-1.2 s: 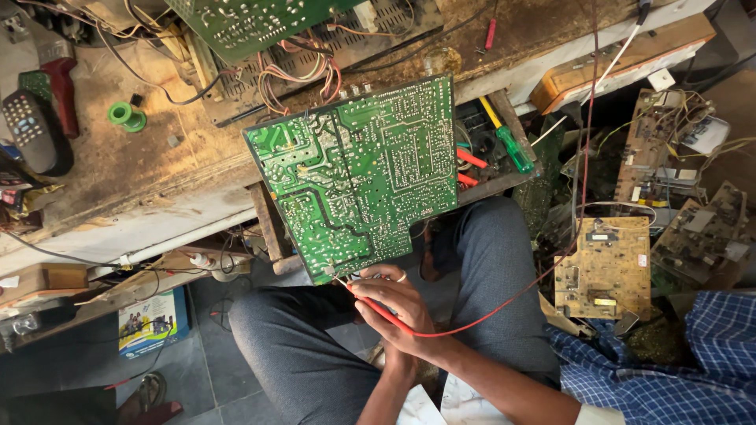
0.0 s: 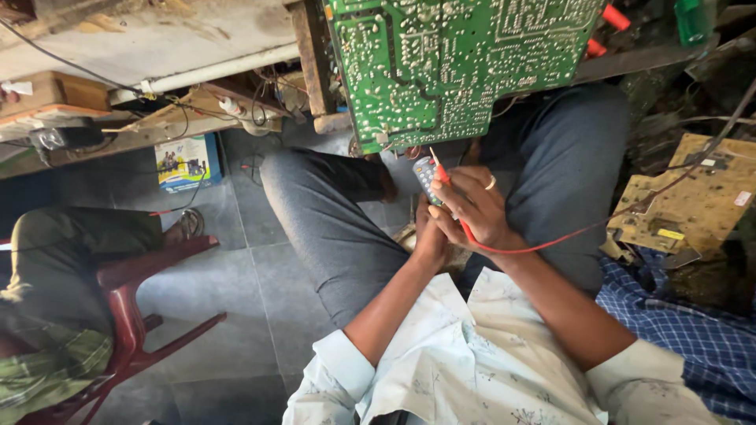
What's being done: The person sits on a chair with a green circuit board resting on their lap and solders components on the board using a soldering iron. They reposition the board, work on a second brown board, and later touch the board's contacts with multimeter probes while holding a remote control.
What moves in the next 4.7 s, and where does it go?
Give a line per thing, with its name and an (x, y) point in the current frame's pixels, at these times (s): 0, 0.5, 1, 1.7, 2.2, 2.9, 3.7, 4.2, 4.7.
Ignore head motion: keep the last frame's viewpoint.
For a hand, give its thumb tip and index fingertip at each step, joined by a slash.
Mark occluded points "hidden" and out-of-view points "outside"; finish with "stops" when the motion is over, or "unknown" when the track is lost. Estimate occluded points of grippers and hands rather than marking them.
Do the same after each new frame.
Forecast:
red multimeter probe: (449, 190) (447, 183) (458, 185) (450, 181) (448, 179) (448, 175) (452, 175) (445, 170) (445, 172)
black remote control with white buttons: (430, 183) (430, 189) (438, 198) (445, 194) (447, 192) (444, 193) (436, 196) (419, 201) (421, 202)
left hand: (450, 198)/(444, 184) (452, 204)/(444, 191) (450, 204)/(449, 193) (448, 201)/(447, 191) (449, 203)/(452, 195) (448, 200)/(449, 197) (450, 207)/(443, 193) (442, 203)/(427, 190) (443, 203)/(429, 191)
right hand: (433, 207)/(437, 184) (431, 224)/(436, 183) (441, 224)/(446, 185) (435, 213)/(442, 182) (433, 211)/(438, 180) (433, 206)/(436, 176) (438, 214)/(451, 175) (434, 207)/(441, 171) (434, 205)/(441, 171)

